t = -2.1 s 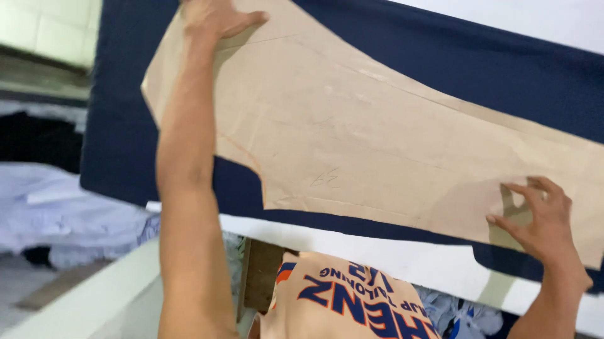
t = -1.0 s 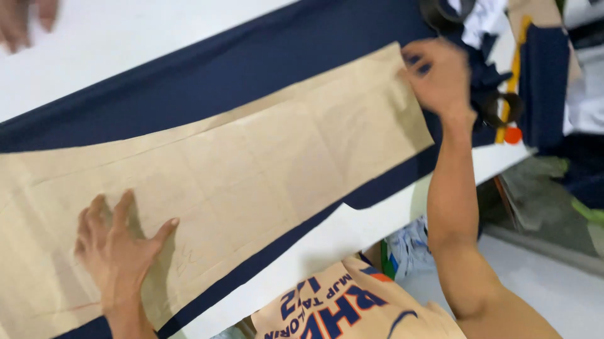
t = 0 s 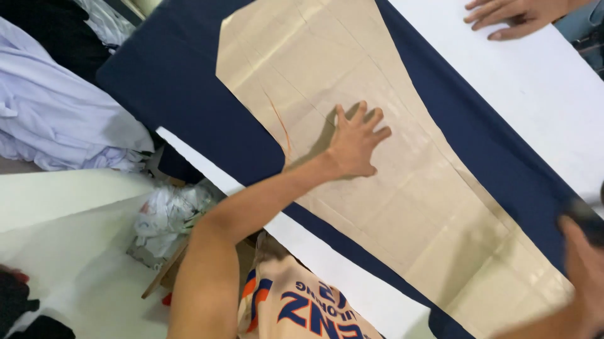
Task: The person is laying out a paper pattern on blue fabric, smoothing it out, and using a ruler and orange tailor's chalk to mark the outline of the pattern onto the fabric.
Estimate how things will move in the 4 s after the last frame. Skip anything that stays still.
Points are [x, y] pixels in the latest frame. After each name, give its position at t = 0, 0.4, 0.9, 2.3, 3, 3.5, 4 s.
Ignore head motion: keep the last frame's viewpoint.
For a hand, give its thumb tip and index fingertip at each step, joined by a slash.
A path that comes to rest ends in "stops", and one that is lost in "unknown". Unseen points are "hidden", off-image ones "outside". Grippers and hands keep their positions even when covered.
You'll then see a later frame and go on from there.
dark metal ring weight: [581, 218] [355, 5] stops
ball bearing weight: outside outside outside outside outside [534, 249] [475, 261]
left hand: [377, 175]/[389, 131] [372, 161]/[385, 120] [370, 153]/[377, 129] [489, 312]/[517, 290] [471, 302]/[505, 281] [492, 296]/[502, 279] [487, 311]/[498, 305]
right hand: [570, 217]/[580, 237] [338, 3]/outside outside outside unknown

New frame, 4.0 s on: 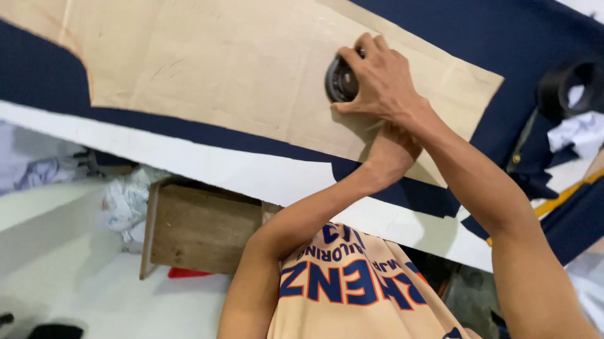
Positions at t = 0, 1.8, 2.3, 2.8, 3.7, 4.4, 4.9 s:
yellow ruler: [559, 200] [559, 200] [559, 200] [371, 104] outside outside outside
left hand: [408, 140]/[419, 128] [354, 233]/[365, 223] [347, 240]/[359, 227] [260, 232]/[273, 220] [6, 134]/[17, 130] outside outside

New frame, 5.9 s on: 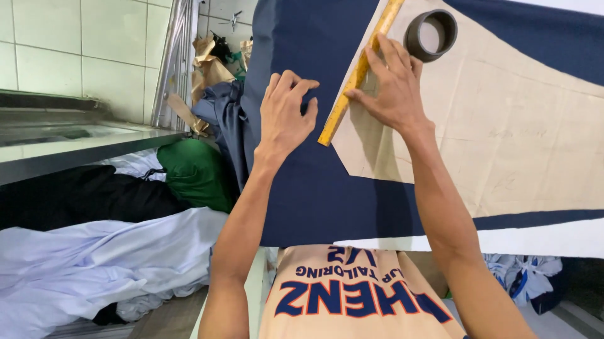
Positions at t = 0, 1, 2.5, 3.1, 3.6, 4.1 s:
yellow ruler: [361, 69] [351, 81] [353, 78] [354, 63] [354, 63] [350, 70]
orange tailor's chalk: hidden [269, 120] [278, 96] hidden hidden [362, 17]
left hand: [313, 96]/[316, 83] [288, 114]/[290, 102] [272, 95]/[297, 76] unknown

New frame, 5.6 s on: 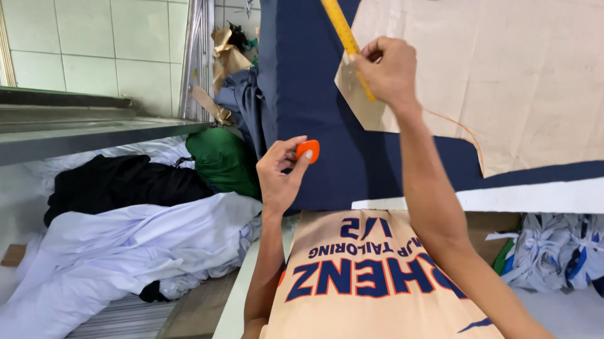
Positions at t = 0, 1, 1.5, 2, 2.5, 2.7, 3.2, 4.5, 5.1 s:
yellow ruler: [345, 38] [393, 81] [378, 85] [378, 87] [381, 88] [382, 87] [384, 88] [392, 91] [405, 98]
orange tailor's chalk: [308, 152] [366, 169] [366, 145] [340, 108] [334, 92] [334, 91] [344, 96] hidden hidden
left hand: [308, 151]/[305, 137] [365, 169]/[356, 159] [366, 153]/[354, 141] [346, 112]/[329, 104] [337, 96]/[321, 89] [337, 95]/[320, 88] [350, 99]/[336, 90] [400, 109]/[389, 105] [406, 125]/[408, 125]
right hand: [357, 56]/[362, 59] [411, 91]/[383, 70] [411, 86]/[370, 82] [406, 90]/[368, 86] [403, 93]/[366, 87] [405, 92]/[366, 86] [406, 89]/[368, 85] [405, 88]/[368, 81] [423, 89]/[400, 91]

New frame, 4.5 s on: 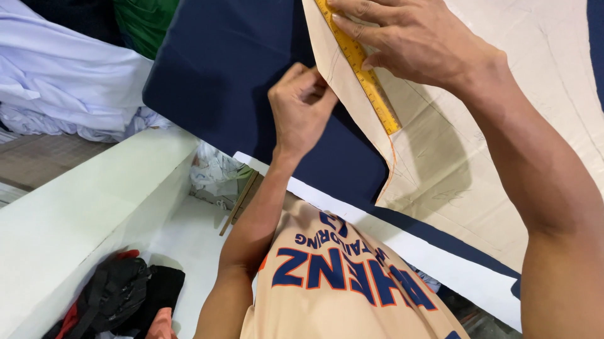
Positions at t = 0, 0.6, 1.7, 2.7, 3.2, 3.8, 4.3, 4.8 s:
yellow ruler: [353, 55] [360, 75] [374, 92] [388, 117] [399, 132] [401, 136] [407, 143] [411, 144]
orange tailor's chalk: hidden hidden [359, 134] [373, 144] [382, 152] [384, 158] [386, 163] [388, 167]
left hand: [344, 82]/[337, 68] [338, 105]/[340, 107] [361, 133]/[360, 129] [375, 144]/[376, 133] [382, 151]/[383, 141] [381, 157]/[385, 142] [383, 163]/[388, 148] [383, 169]/[392, 154]
right hand: [369, 63]/[334, 19] [384, 78]/[361, 62] [398, 98]/[366, 73] [407, 125]/[383, 102] [414, 149]/[398, 119] [413, 149]/[402, 121] [414, 151]/[411, 123] [413, 159]/[423, 125]

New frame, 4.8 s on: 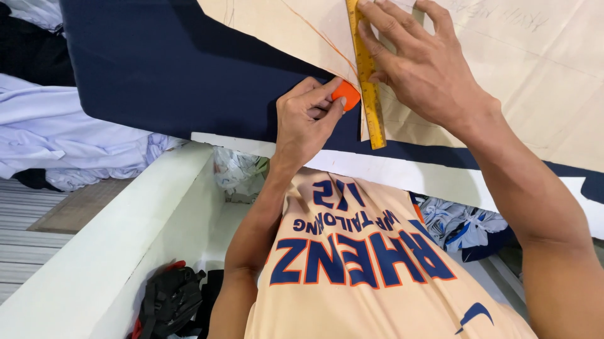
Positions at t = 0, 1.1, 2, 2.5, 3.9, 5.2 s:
tan paper trouser pattern: [519, 52] [519, 52] [519, 52] [519, 52] [519, 52] [458, 129]
yellow ruler: [364, 58] [376, 67] [379, 86] [379, 91] [378, 89] [538, 151]
orange tailor's chalk: [345, 95] [351, 105] [350, 109] [354, 109] [351, 137] hidden
left hand: [341, 99]/[342, 78] [346, 109]/[352, 89] [345, 112]/[350, 90] [348, 114]/[355, 94] [348, 139]/[358, 123] outside
right hand: [377, 75]/[364, 28] [382, 79]/[389, 33] [380, 96]/[387, 59] [381, 98]/[388, 60] [382, 89]/[394, 55] [484, 166]/[485, 169]

